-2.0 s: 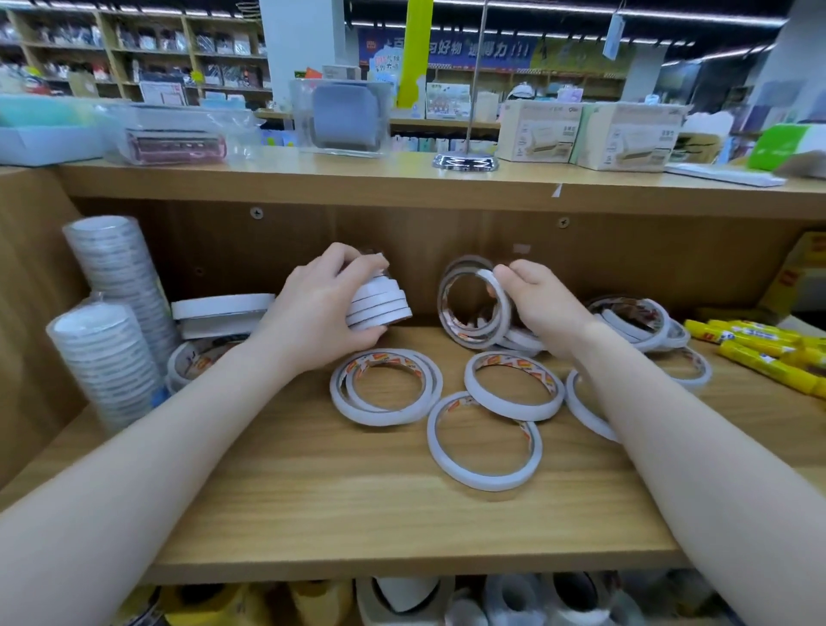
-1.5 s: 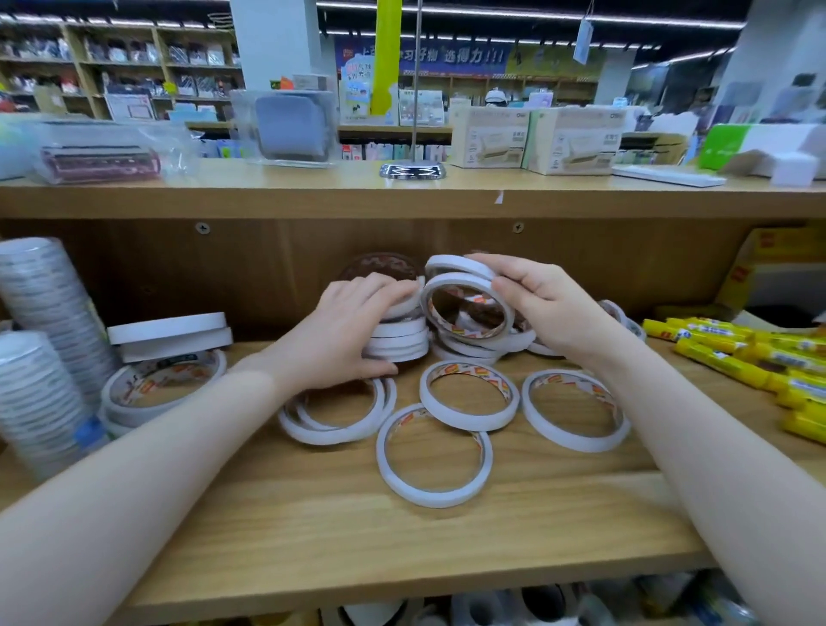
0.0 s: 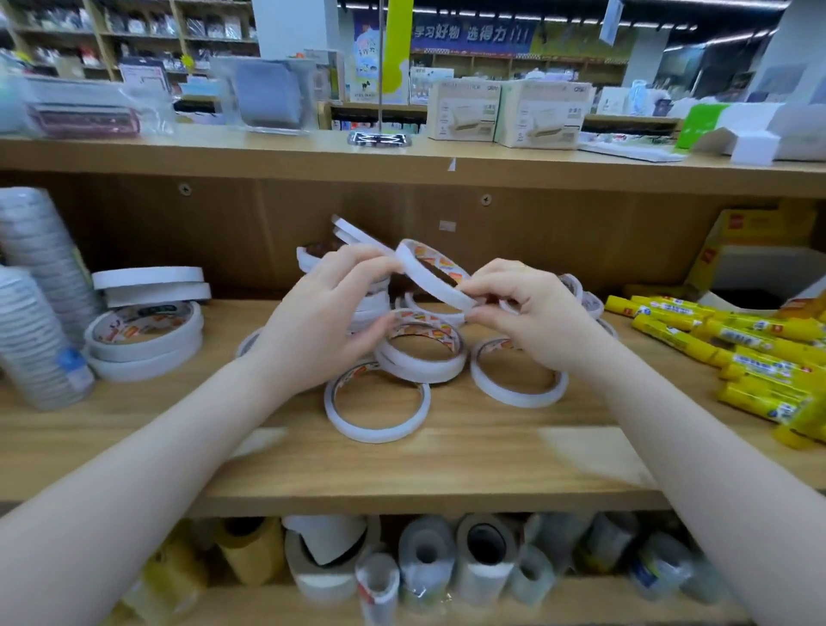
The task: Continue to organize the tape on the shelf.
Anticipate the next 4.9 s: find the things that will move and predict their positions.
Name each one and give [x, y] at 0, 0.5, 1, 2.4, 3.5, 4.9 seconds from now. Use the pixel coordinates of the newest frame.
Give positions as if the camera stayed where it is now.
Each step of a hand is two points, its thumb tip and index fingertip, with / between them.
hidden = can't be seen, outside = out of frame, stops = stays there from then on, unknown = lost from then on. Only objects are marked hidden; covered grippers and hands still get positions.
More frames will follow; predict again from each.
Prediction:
white tape roll: [435, 274] [218, 338] [218, 279] [202, 280] stops
two thin white tape rolls: [253, 346] [253, 346] [253, 346] [313, 344] [272, 373] [266, 363]
thin white tape roll: [421, 351] [421, 351] [421, 351] [421, 351] [383, 327] [388, 370]
left hand: [393, 311]/[397, 265] [152, 365]/[154, 339] outside/[16, 348] [287, 372]/[293, 312] [301, 369]/[320, 346] [266, 373]/[287, 338]
right hand: [463, 310]/[446, 293] [274, 337]/[250, 336] [243, 288]/[235, 274] [346, 356]/[332, 357] [412, 356]/[397, 347] [381, 413]/[385, 387]

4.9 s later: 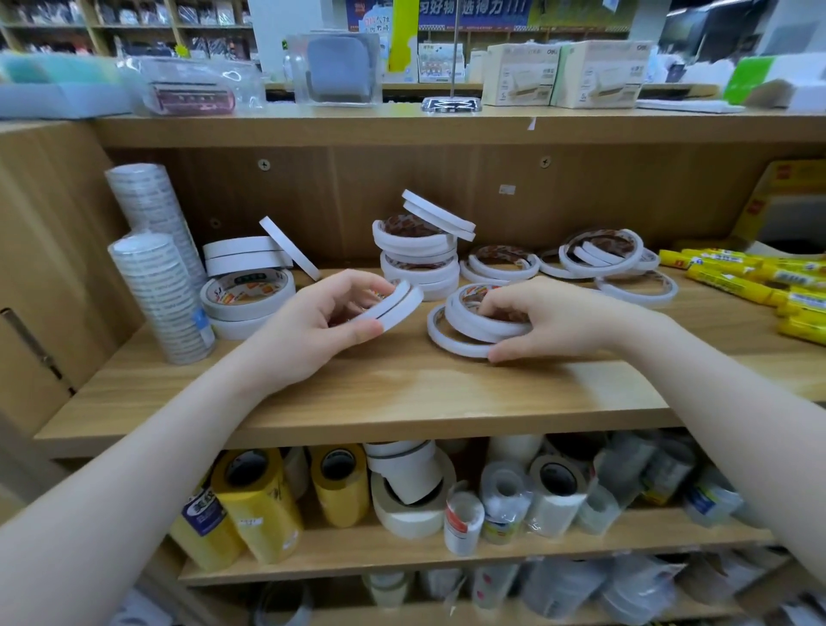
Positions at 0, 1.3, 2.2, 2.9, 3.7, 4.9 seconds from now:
two thin white tape rolls: [390, 307] [512, 261] [533, 234] [301, 308] [477, 306] [553, 303]
thin white tape roll: [487, 314] [513, 328] [479, 314] [489, 333] stops
thin white tape roll: hidden [556, 296] [552, 294] [552, 294] [546, 296] [568, 241]
left hand: [383, 319]/[400, 287] [484, 288]/[482, 232] [487, 337]/[500, 324] [259, 332]/[261, 315] [460, 332]/[472, 316] [550, 326]/[540, 210]
right hand: [481, 354]/[479, 332] [531, 274]/[515, 266] [570, 242]/[552, 239] [327, 288]/[315, 295] [545, 295]/[530, 287] [571, 280]/[566, 269]

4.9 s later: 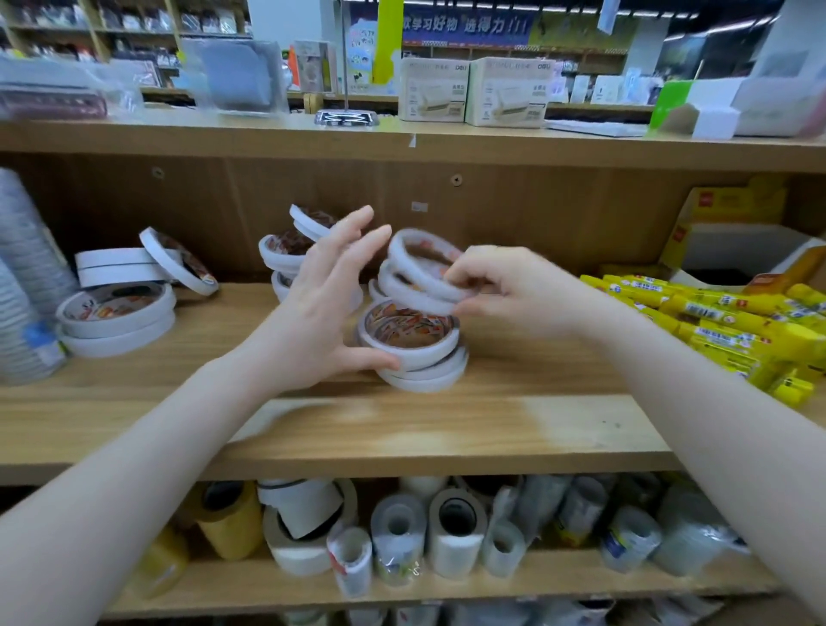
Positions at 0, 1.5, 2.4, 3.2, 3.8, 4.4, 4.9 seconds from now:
stack of white tape rolls: [292, 262] [292, 262] [339, 288] stops
white tape roll: [178, 262] [178, 262] [178, 262] [163, 245] [217, 236] [247, 250] [247, 250]
two stacked wide white tape rolls: [116, 319] [116, 319] [116, 319] [103, 318] [168, 310] [229, 315] [225, 307]
pair of wide white tape rolls: [120, 266] [120, 266] [120, 266] [120, 266] [201, 282] [233, 267] [233, 267]
two thin white tape rolls: [409, 333] [420, 312] [433, 315] [440, 312] stops
thin white tape roll: [421, 358] [428, 332] [451, 332] stops
thin white tape roll: [423, 373] [429, 346] [451, 344] stops
thin white tape roll: [426, 267] [416, 273] [440, 275] stops
left hand: [405, 358]/[397, 232] [324, 276]/[252, 210] [339, 313]/[308, 262] [63, 347]/[90, 314] [145, 331]/[171, 296] [213, 329]/[187, 236] [302, 304]/[321, 280]
right hand: [448, 307]/[443, 296] [406, 337]/[396, 255] [435, 304]/[421, 255] [129, 255]/[155, 228] [216, 280]/[206, 267] [236, 230]/[216, 222] [440, 298]/[436, 277]

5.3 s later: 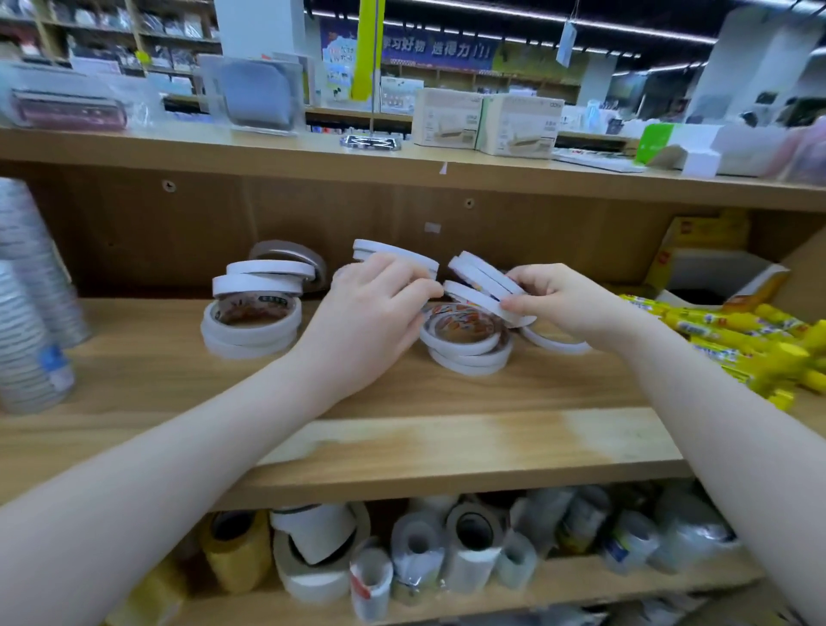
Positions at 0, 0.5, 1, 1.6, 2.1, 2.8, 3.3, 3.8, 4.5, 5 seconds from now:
stack of white tape rolls: [361, 284] [361, 284] [361, 284] [361, 284] [361, 284] [361, 284] [371, 321] [398, 327] [409, 320] [409, 320]
pair of thin white tape rolls: [395, 256] [395, 256] [395, 256] [395, 256] [372, 250] [420, 230] [378, 276] [397, 282] [411, 284] [417, 281]
two thin white tape rolls: [463, 329] [463, 329] [463, 329] [463, 329] [463, 329] [463, 329] [463, 329] [474, 327] [489, 331] [489, 331]
thin white tape roll: [488, 287] [522, 247] [498, 240] [328, 245] [242, 230] [264, 243] [264, 243] [264, 243] [264, 243] [252, 245]
bunch of thin white tape rolls: [510, 295] [510, 295] [510, 295] [510, 295] [510, 295] [510, 295] [483, 293] [492, 301] [513, 298] [513, 298]
left hand: [416, 308]/[427, 291] [460, 344]/[462, 322] [489, 262]/[494, 249] [336, 304]/[332, 292] [246, 248]/[240, 244] [297, 267]/[306, 216] [370, 295]/[382, 252] [409, 344]/[396, 272] [362, 293]/[352, 273] [247, 295]/[204, 243]
right hand: [498, 303]/[490, 307] [529, 258]/[516, 265] [510, 252]/[501, 196] [368, 218]/[327, 167] [359, 244]/[354, 234] [428, 246]/[421, 254] [467, 306]/[460, 293] [485, 367]/[490, 337] [430, 290]/[435, 266] [287, 262]/[273, 224]

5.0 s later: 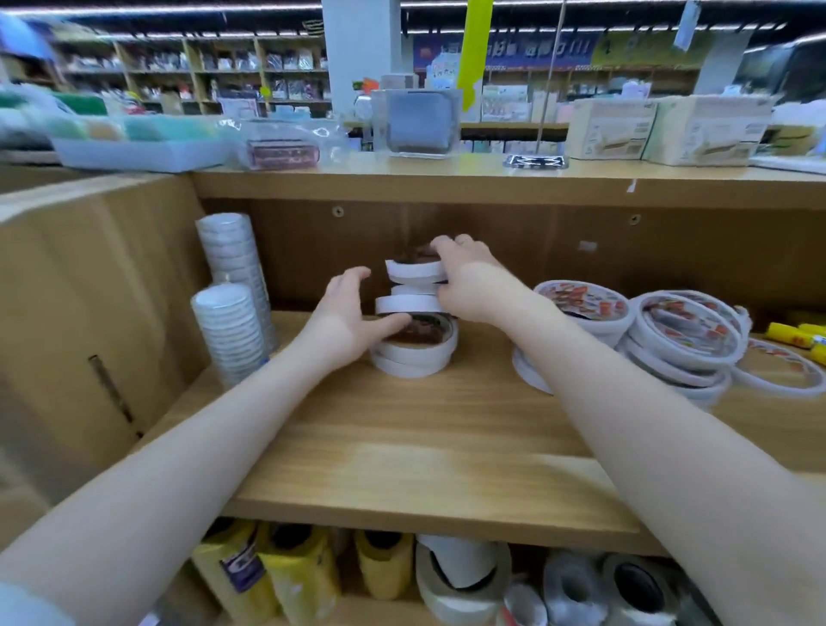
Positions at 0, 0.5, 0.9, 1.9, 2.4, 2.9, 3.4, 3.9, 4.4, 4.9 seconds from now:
white tape roll: [413, 289] [410, 286] [412, 300] [412, 294] [412, 294] [412, 294] [412, 294] [406, 296] [393, 302] [399, 304]
pair of wide white tape rolls: [409, 305] [409, 305] [402, 319] [406, 309] [406, 309] [406, 309] [406, 309] [411, 316] [400, 322] [401, 324]
short pack of clear tape rolls: [231, 333] [231, 333] [231, 333] [231, 333] [226, 325] [239, 280] [241, 289] stops
tall pack of clear tape rolls: [235, 262] [235, 262] [235, 262] [235, 262] [241, 258] [264, 242] [257, 246] stops
thin white tape roll: [418, 267] [422, 263] [416, 270] [422, 264] [422, 264] [422, 264] [404, 262] [413, 265] [396, 269] [402, 264]
left hand: [409, 314]/[368, 264] [425, 367]/[399, 288] [402, 354]/[383, 286] [251, 390]/[188, 335] [248, 358]/[212, 344] [227, 318]/[231, 318] [361, 290]/[346, 259] [435, 301]/[400, 279] [408, 307]/[377, 258] [394, 277]/[395, 263]
right hand: [445, 283]/[429, 246] [425, 276]/[444, 271] [415, 304]/[425, 274] [309, 367]/[307, 328] [245, 338]/[266, 297] [272, 305]/[282, 290] [389, 255]/[397, 236] [409, 296]/[419, 296] [400, 278]/[440, 229] [416, 285]/[425, 261]

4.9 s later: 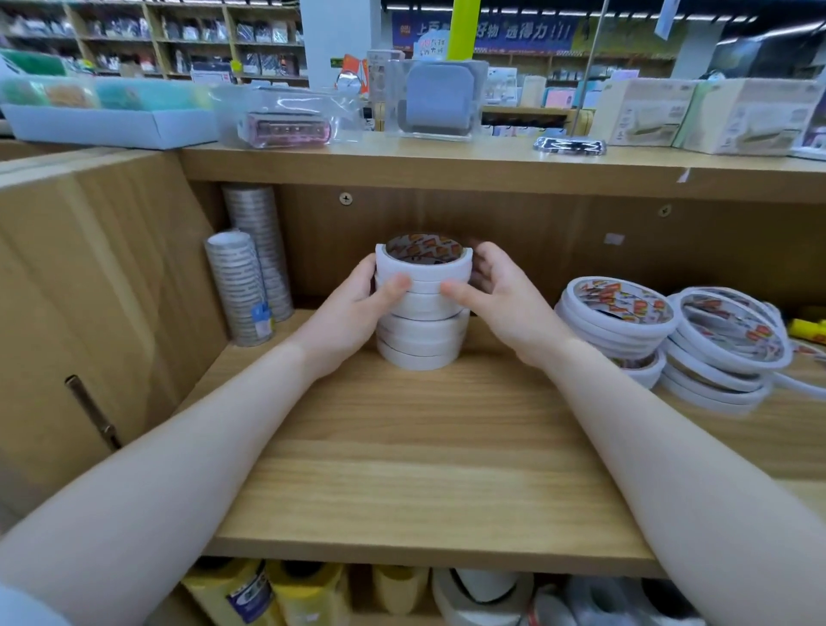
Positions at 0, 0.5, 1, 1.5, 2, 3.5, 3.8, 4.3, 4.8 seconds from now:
left hand: [418, 275]/[413, 258] [426, 308]/[408, 254] [430, 329]/[404, 260] [420, 354]/[399, 300] [439, 338]/[403, 286] [439, 346]/[401, 297] [439, 358]/[393, 293] [436, 356]/[403, 288] [437, 346]/[405, 281]
right hand: [440, 282]/[447, 255] [433, 303]/[441, 260] [434, 327]/[441, 267] [419, 314]/[434, 281] [420, 312]/[424, 282] [424, 329]/[439, 229] [437, 312]/[424, 270] [443, 311]/[441, 286] [446, 312]/[443, 292]

